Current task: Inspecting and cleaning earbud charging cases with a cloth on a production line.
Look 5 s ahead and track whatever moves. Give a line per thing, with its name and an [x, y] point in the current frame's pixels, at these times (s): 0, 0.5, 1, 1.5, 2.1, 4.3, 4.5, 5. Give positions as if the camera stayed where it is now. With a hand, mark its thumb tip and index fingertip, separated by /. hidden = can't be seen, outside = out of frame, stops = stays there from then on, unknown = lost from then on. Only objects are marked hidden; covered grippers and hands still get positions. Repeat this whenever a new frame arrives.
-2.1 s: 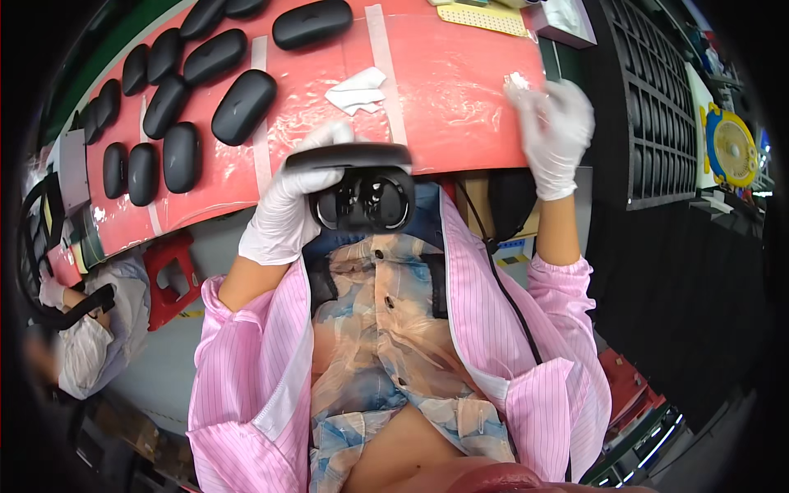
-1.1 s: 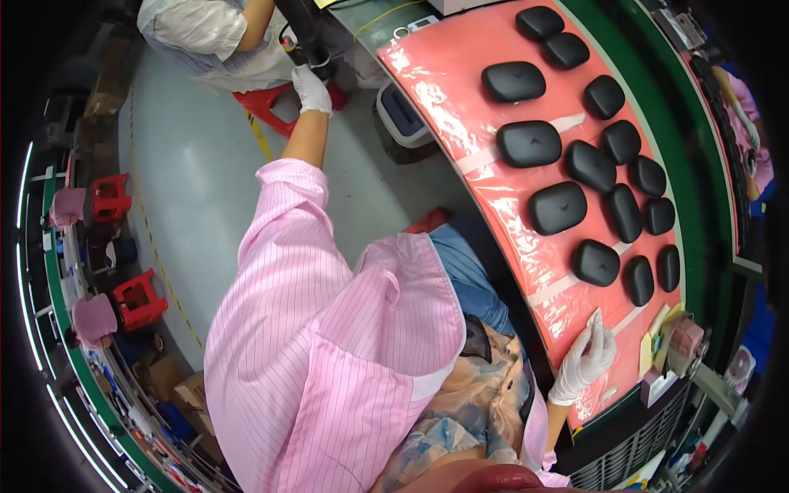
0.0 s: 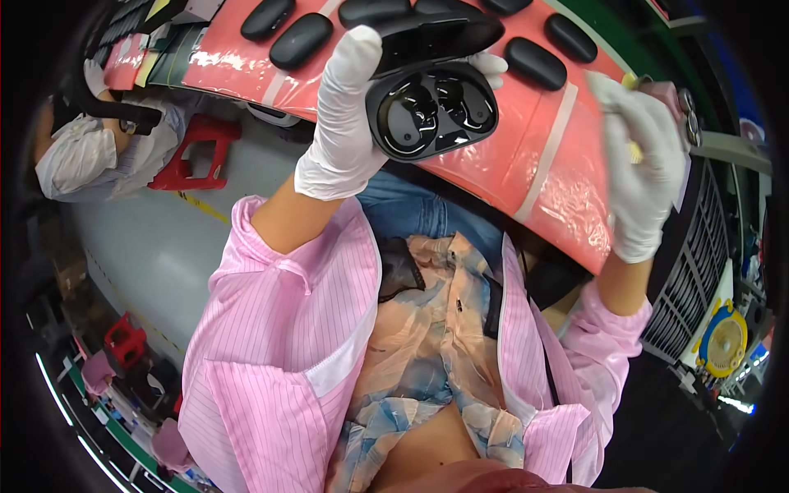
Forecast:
black earbud charging case: [432, 96] [434, 103] [477, 95] [493, 99] [477, 121] [504, 143] [523, 158] [507, 139]
white cleaning cloth: [600, 86] [491, 136] [572, 127] [477, 158] [494, 114] [514, 144] [522, 146] [549, 155]
left hand: outside/[471, 29] [377, 33]/[479, 44] [412, 7]/[507, 49] [462, 21]/[531, 63] [460, 38]/[508, 70] [498, 160]/[518, 89] [515, 176]/[533, 85] [513, 170]/[521, 111]
right hand: [606, 113]/[597, 84] [514, 149]/[492, 130] [563, 157]/[563, 132] [504, 175]/[475, 155] [523, 134]/[499, 114] [519, 170]/[520, 138] [520, 172]/[518, 143] [555, 181]/[558, 148]

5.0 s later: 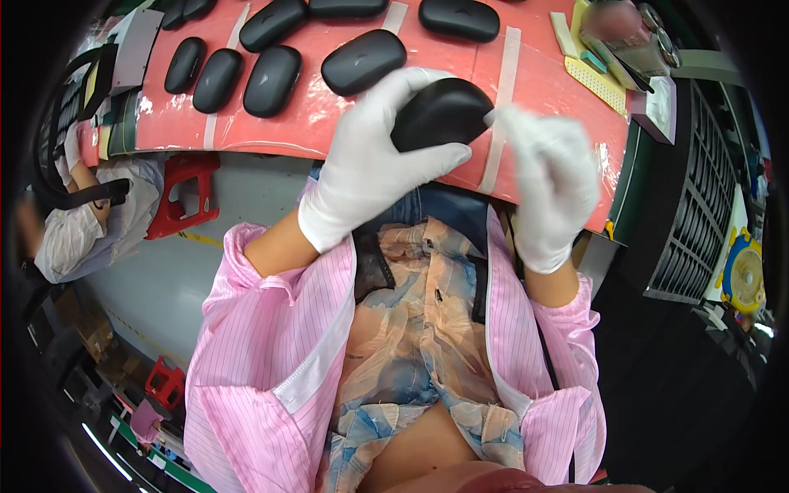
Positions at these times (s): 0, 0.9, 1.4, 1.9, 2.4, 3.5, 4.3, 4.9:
black earbud charging case: [443, 116] [432, 94] [410, 112] [421, 119] [436, 156] [582, 94] [607, 104] [607, 104]
black earbud charging case: [362, 62] [362, 62] [362, 62] [362, 62] [362, 62] [367, 69] [448, 129] [476, 134]
white cleaning cloth: [496, 118] [453, 163] [397, 126] [422, 189] [467, 129] [495, 157] stops
left hand: [459, 148]/[449, 79] [386, 65]/[432, 62] [359, 63]/[444, 72] [371, 59]/[461, 79] [401, 82]/[471, 108] [382, 96]/[358, 39] [454, 163]/[448, 106] [467, 179]/[467, 116]
right hand: [510, 147]/[498, 111] [469, 168]/[453, 153] [444, 143]/[409, 126] [459, 183]/[423, 176] [490, 154]/[464, 134] [569, 104]/[591, 77] [478, 161]/[472, 102] [531, 163]/[538, 152]

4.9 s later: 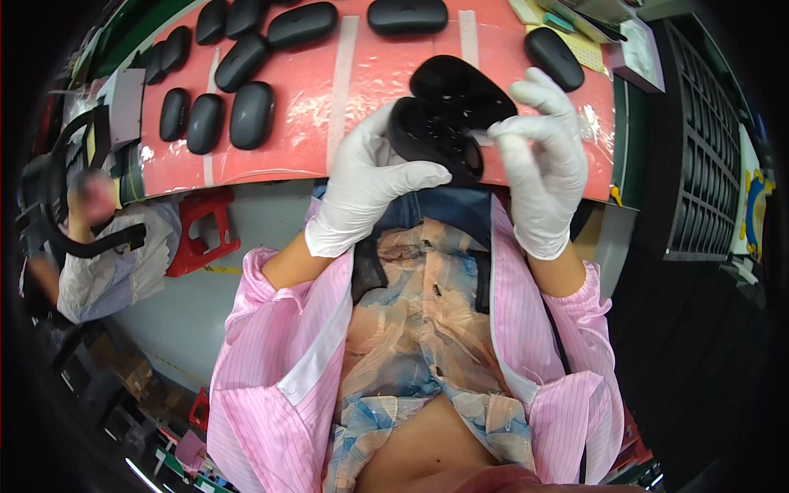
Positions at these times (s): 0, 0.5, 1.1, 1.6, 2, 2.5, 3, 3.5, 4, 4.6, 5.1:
black earbud charging case: [446, 123] [385, 156] [178, 199] [215, 221] [157, 213] [280, 108] [288, 127] [297, 133] [311, 132] [324, 137] [314, 136]
white cleaning cloth: [466, 142] [466, 142] [510, 109] [506, 93] outside outside [325, 110] [359, 141] [374, 130] [378, 117] [406, 157]
left hand: [441, 169]/[431, 108] [307, 141]/[399, 102] [160, 229]/[170, 204] [188, 223]/[206, 204] [112, 235]/[150, 159] [181, 113]/[305, 28] [205, 116]/[328, 40] [226, 123]/[333, 47] [242, 120]/[349, 45] [238, 116]/[365, 59] [240, 131]/[352, 49]
right hand: [502, 139]/[505, 126] [585, 145]/[583, 123] [521, 119]/[513, 102] [518, 114]/[517, 85] [618, 9]/[620, 1] outside [416, 115]/[363, 113] [427, 125]/[391, 123] [447, 124]/[404, 116] [436, 117]/[410, 105] [462, 145]/[426, 136]

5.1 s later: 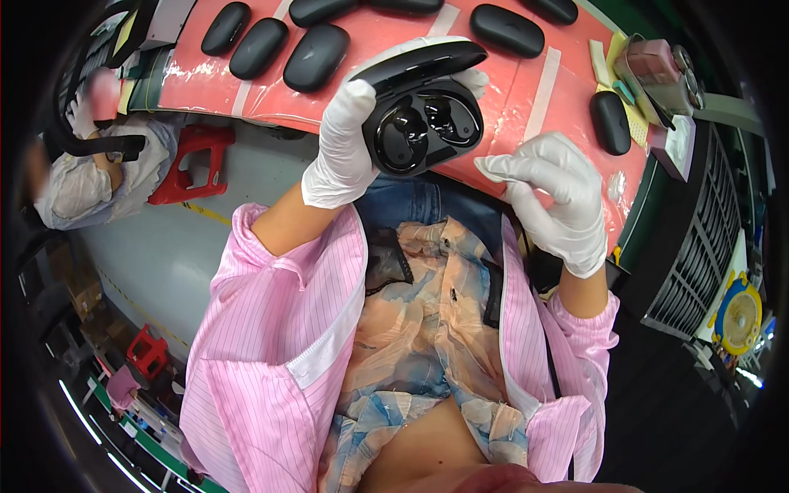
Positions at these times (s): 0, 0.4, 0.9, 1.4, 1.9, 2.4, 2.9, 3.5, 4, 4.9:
black earbud charging case: [425, 115] [441, 133] [443, 135] [440, 136] [443, 135] [440, 138] [447, 147] [449, 130] [446, 133] [461, 124]
white cleaning cloth: [493, 168] [453, 121] [482, 107] [446, 178] [490, 109] [443, 175] [467, 135] [532, 97] [547, 101] [553, 101]
left hand: [357, 73]/[464, 46] [414, 53]/[482, 83] [413, 90]/[486, 82] [409, 86]/[490, 92] [408, 73]/[478, 84] [440, 93]/[490, 94] [429, 82]/[484, 100] [397, 52]/[476, 79] [399, 54]/[478, 97] [437, 91]/[474, 98]
right hand: [518, 170]/[495, 151] [487, 142]/[456, 123] [497, 145]/[469, 118] [493, 180]/[457, 167] [514, 139]/[487, 117] [474, 185]/[457, 175] [496, 158]/[471, 136] [548, 119]/[528, 88] [554, 129]/[539, 110] [538, 127]/[537, 101]

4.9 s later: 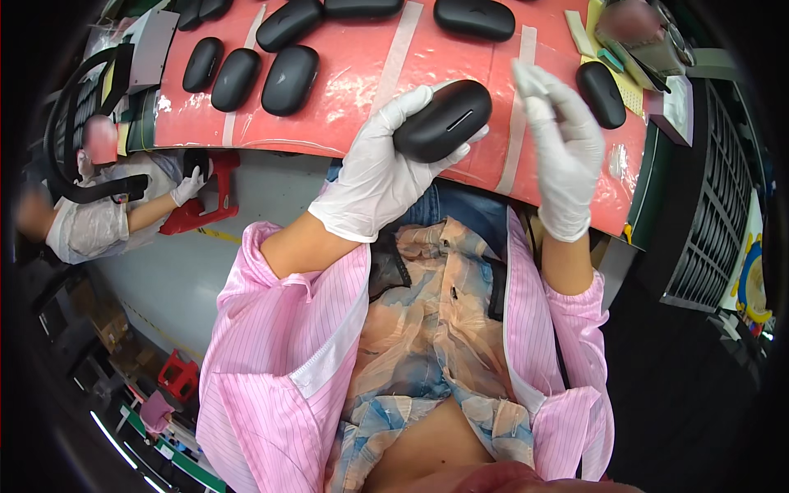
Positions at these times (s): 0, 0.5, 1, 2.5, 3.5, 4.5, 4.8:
black earbud charging case: [441, 121] [440, 133] [458, 112] [422, 104] [430, 99] [434, 108] [431, 101]
white cleaning cloth: [528, 81] [486, 95] [442, 126] [462, 149] [428, 173] [454, 115] [445, 172]
left hand: [411, 93]/[451, 92] [413, 98]/[458, 104] [447, 137]/[441, 63] [344, 51]/[440, 65] [374, 57]/[431, 68] [394, 60]/[448, 71] [389, 61]/[440, 67]
right hand: [518, 111]/[512, 85] [493, 122]/[486, 96] [482, 142]/[459, 110] [486, 155]/[451, 132] [444, 177]/[417, 169] [470, 142]/[438, 120] [465, 181]/[431, 164]

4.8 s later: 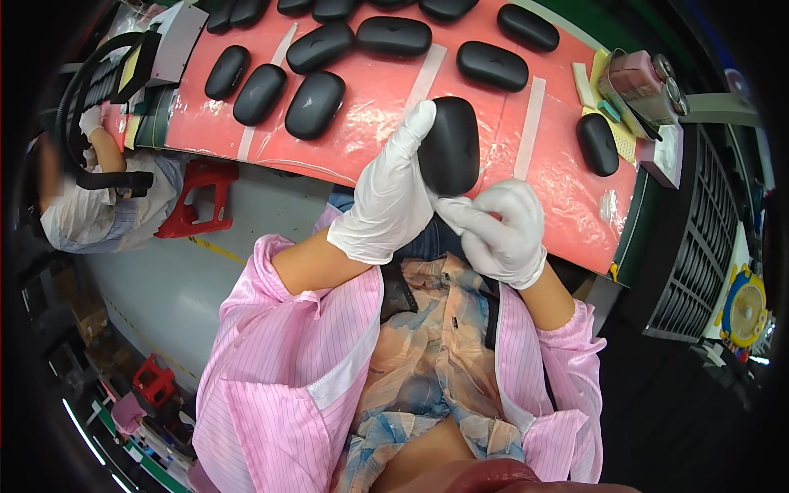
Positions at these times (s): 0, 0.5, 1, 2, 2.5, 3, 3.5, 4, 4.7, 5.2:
black earbud charging case: [598, 144] [598, 144] [598, 144] [598, 144] [598, 144] [598, 144] [584, 136] [738, 282] hidden hidden
black earbud charging case: [449, 145] [442, 148] [423, 157] [423, 161] [429, 152] [535, 157] [556, 153] [726, 277] hidden hidden
white cleaning cloth: [451, 212] [486, 202] [425, 154] [433, 222] [422, 225] [470, 193] [513, 166] stops
left hand: [415, 104]/[459, 114] [419, 103]/[457, 104] [397, 96]/[453, 122] [394, 96]/[472, 117] [388, 91]/[475, 96] [500, 142]/[499, 97] [459, 122]/[466, 103] [470, 140]/[470, 123] [480, 164]/[484, 146] outside
right hand: [470, 221]/[443, 204] [494, 209]/[481, 190] [463, 177]/[434, 150] [462, 212]/[436, 201] [454, 226]/[436, 217] [532, 188]/[554, 149] [560, 169]/[571, 149] [720, 280]/[729, 279] [707, 283]/[714, 289] [644, 246]/[670, 216]

